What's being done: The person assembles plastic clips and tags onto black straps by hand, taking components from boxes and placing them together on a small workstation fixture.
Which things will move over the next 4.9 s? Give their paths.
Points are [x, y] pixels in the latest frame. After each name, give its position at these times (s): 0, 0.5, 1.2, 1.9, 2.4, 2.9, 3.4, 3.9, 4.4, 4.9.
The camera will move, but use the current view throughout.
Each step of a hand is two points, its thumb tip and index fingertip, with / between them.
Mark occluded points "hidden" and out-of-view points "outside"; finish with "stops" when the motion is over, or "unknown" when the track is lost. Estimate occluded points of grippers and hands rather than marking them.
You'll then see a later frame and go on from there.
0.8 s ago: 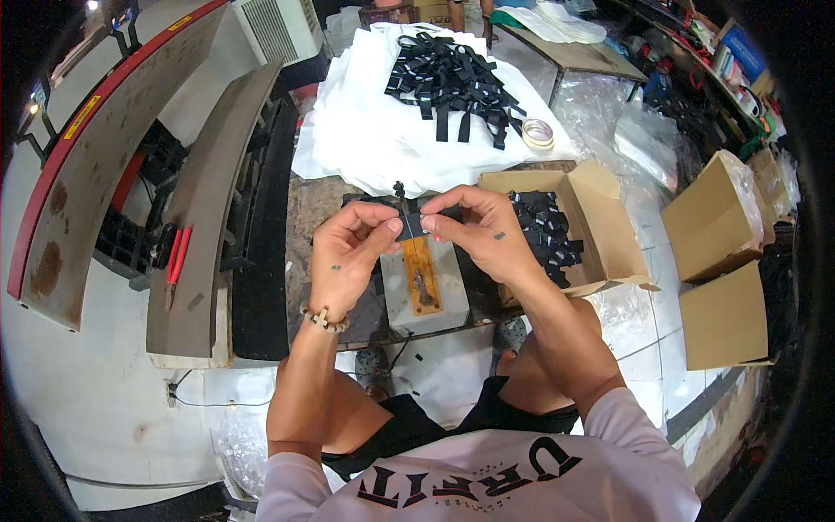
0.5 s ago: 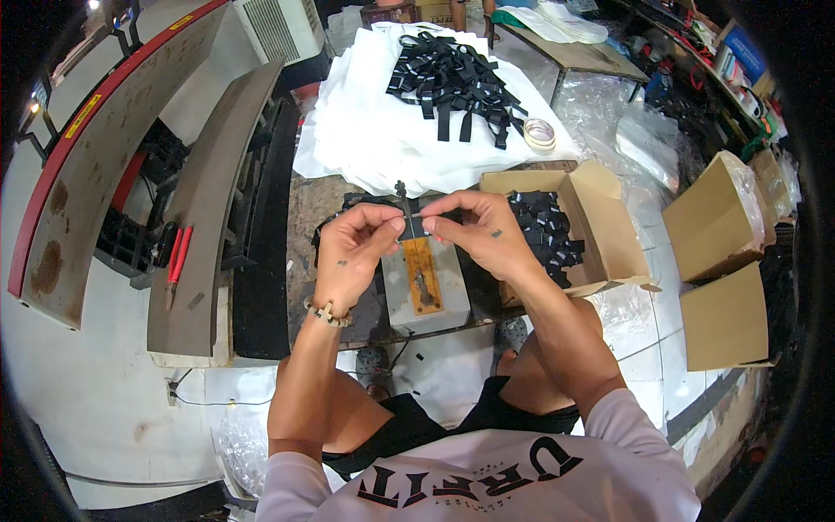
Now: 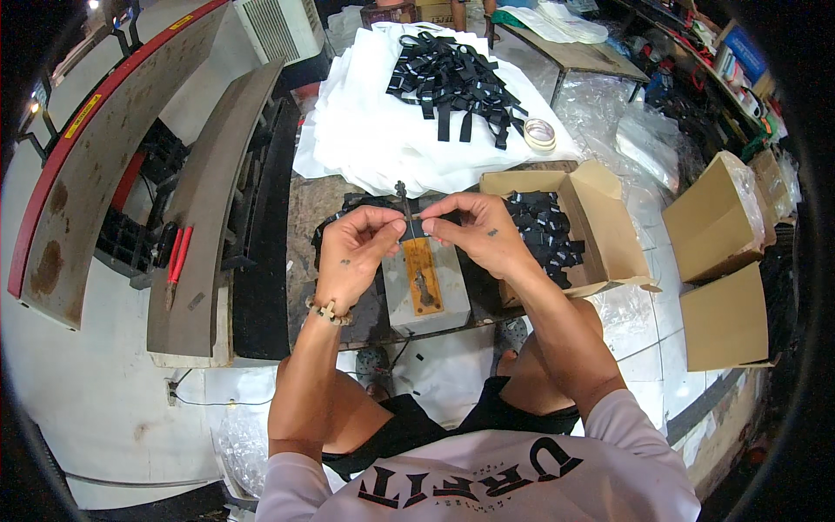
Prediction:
long black printed label ribbon: hidden hidden hidden [237, 239] [285, 348] [390, 431] [437, 380] [406, 403] [421, 407] [408, 391]
left hand: [401, 224]/[401, 220] [390, 225]/[390, 221] [357, 229]/[342, 216] [212, 224]/[219, 195] [253, 325]/[254, 299] [236, 231]/[239, 215] [420, 376]/[431, 342] [384, 401]/[383, 378] [369, 395]/[338, 378] [384, 405]/[387, 406]
right hand: [426, 225]/[424, 219] [440, 221]/[435, 215] [469, 239]/[464, 229] [481, 197]/[476, 190] [305, 385]/[307, 310] [410, 418]/[400, 414] [427, 382]/[418, 368] [423, 409]/[389, 392] [420, 406]/[427, 397] [433, 378]/[442, 373]

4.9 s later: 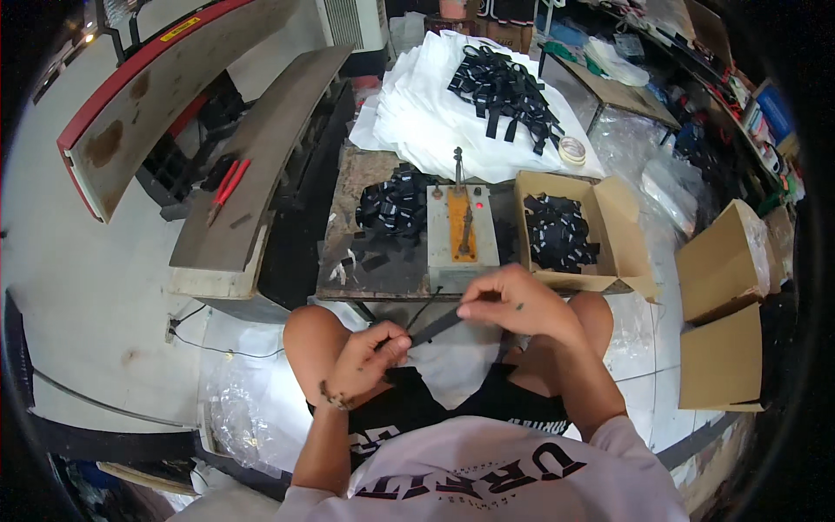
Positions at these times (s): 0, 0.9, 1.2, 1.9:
long black printed label ribbon: [434, 328] [406, 233] [392, 217] [431, 208]
left hand: [407, 341]/[408, 346] [370, 263]/[365, 236] [319, 257]/[313, 241] [386, 303]/[387, 284]
right hand: [463, 312]/[470, 312] [464, 203]/[459, 191] [484, 175]/[480, 169] [477, 123]/[471, 107]

